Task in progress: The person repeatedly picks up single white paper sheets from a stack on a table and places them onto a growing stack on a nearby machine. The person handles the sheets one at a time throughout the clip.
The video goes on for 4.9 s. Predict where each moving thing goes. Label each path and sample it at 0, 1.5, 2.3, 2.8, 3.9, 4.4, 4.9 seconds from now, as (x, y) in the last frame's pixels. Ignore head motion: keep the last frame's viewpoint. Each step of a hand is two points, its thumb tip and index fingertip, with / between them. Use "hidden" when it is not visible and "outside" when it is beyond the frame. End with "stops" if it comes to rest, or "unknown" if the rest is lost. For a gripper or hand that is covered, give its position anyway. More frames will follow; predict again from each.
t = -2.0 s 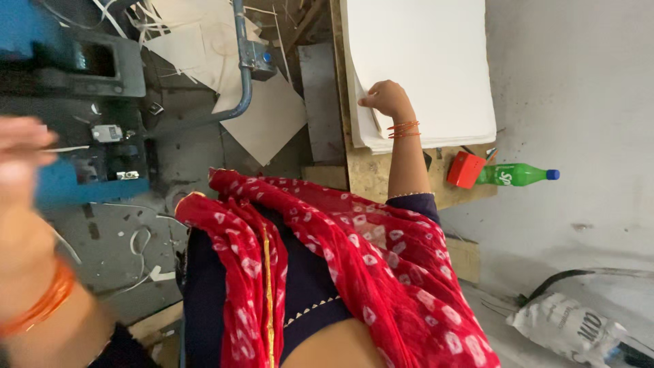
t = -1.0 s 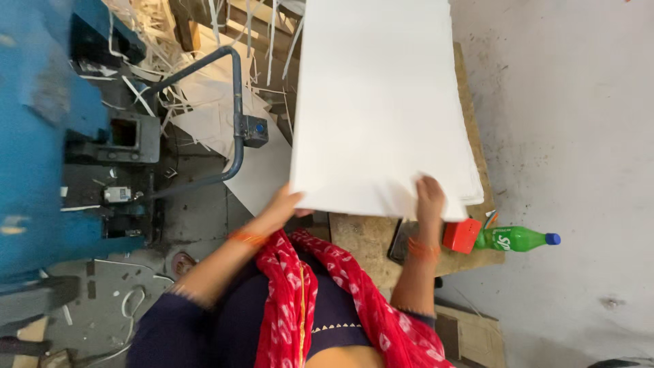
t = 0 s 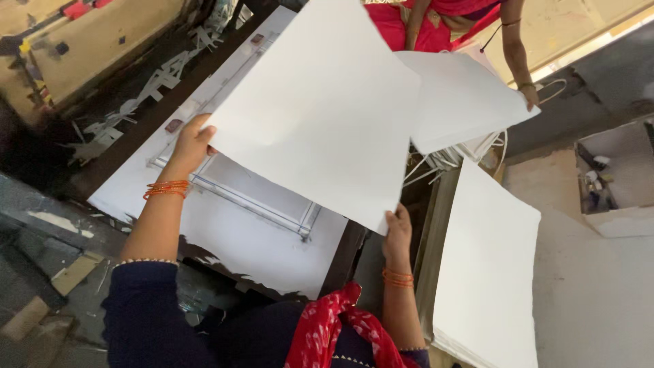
white paper sheet: (312, 118) hidden hidden (279, 130) (279, 130) hidden hidden
white paper sheet: (488, 271) (484, 304) (496, 300) (468, 274) (280, 117) (326, 145) (326, 145)
white paper sheet: hidden hidden hidden (495, 279) (495, 279) (487, 269) (464, 294)
left hand: (217, 127)/(223, 118) (294, 247)/(292, 220) (423, 321)/(420, 315) (351, 275)/(355, 270) (174, 158)/(159, 161) unknown
right hand: (389, 213)/(390, 200) (423, 304)/(431, 307) (410, 295)/(422, 301) outside (325, 229)/(324, 220) (422, 289)/(442, 290) (421, 305)/(428, 301)

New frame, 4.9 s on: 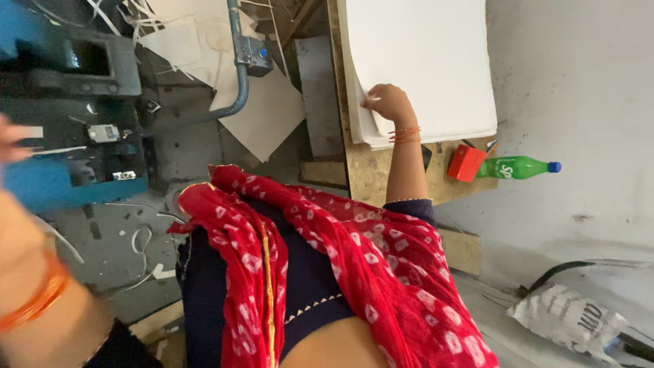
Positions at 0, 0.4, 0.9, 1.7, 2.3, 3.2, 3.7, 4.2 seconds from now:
white paper sheet: (421, 56) (413, 58) (402, 15) outside outside hidden hidden hidden
white paper sheet: hidden hidden hidden (428, 10) (428, 10) (424, 34) (418, 46) (396, 5)
right hand: (362, 103)/(369, 94) (355, 104)/(363, 96) (388, 92)/(391, 84) (346, 55)/(344, 37) (204, 39)/(203, 23) (361, 87)/(369, 81) (355, 88)/(360, 86) (422, 101)/(427, 96)

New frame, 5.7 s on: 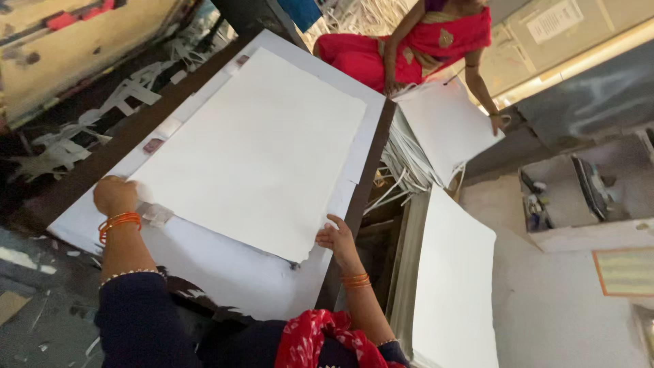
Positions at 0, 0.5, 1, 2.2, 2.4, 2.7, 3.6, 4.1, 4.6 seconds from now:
white paper sheet: (455, 286) (462, 290) (455, 313) (432, 281) (404, 283) (401, 264) (262, 153) (211, 128) (211, 128)
white paper sheet: hidden hidden hidden hidden (456, 310) (456, 310) (456, 310) (450, 285) (433, 307)
right hand: (327, 224)/(328, 216) (393, 311)/(410, 313) (398, 325)/(400, 325) (444, 367)/(445, 366) outside (410, 365)/(413, 355) (330, 251)/(327, 242) (394, 308)/(412, 307) (398, 322)/(402, 321)

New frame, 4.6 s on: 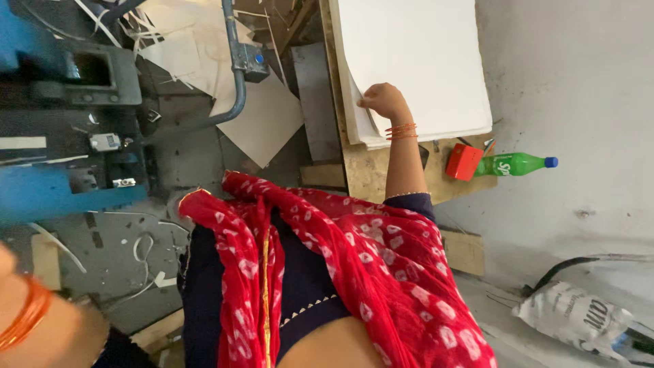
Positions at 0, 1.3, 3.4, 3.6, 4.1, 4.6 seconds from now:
white paper sheet: (414, 56) (346, 46) hidden hidden hidden outside
white paper sheet: hidden (458, 20) (418, 53) (415, 63) (410, 48) (384, 15)
left hand: (18, 199)/outside (262, 131)/(267, 121) unknown
right hand: (358, 103)/(365, 99) (409, 150)/(409, 144) (362, 107)/(373, 99) (358, 109)/(370, 99) (348, 104)/(358, 95) (433, 114)/(441, 110)

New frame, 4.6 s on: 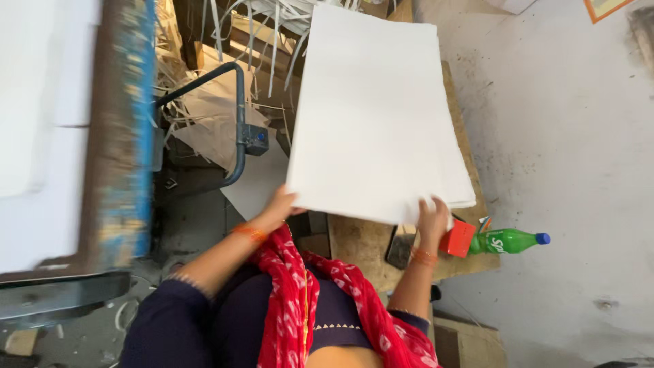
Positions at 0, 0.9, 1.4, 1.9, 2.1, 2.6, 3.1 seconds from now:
white paper sheet: (368, 112) (71, 21) (60, 78) outside hidden hidden hidden
white paper sheet: hidden (372, 111) (372, 111) (379, 91) (380, 96) (377, 137) (369, 113)
left hand: (304, 191)/(312, 187) outside outside outside outside (285, 190)/(292, 183) (340, 184)/(347, 178)
right hand: (418, 196)/(426, 193) (199, 112)/(199, 104) (244, 127)/(246, 122) (340, 161)/(356, 157) (341, 164)/(355, 167) (330, 173)/(337, 171) (318, 161)/(329, 165)

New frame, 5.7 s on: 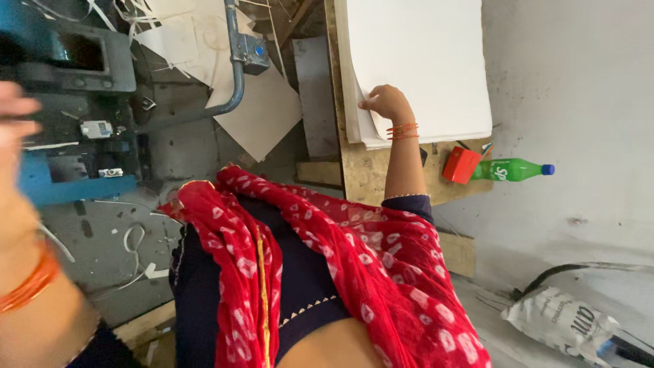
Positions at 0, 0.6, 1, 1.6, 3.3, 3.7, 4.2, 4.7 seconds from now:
white paper sheet: (419, 56) (421, 56) (405, 15) outside hidden hidden hidden outside
white paper sheet: hidden hidden hidden (432, 24) (419, 46) (418, 56) (420, 39) (356, 28)
right hand: (359, 106)/(370, 97) (346, 107)/(361, 97) (417, 108)/(428, 100) (354, 79)/(355, 57) (365, 96)/(373, 90) (357, 98)/(366, 93) (351, 93)/(362, 83) (402, 143)/(402, 135)

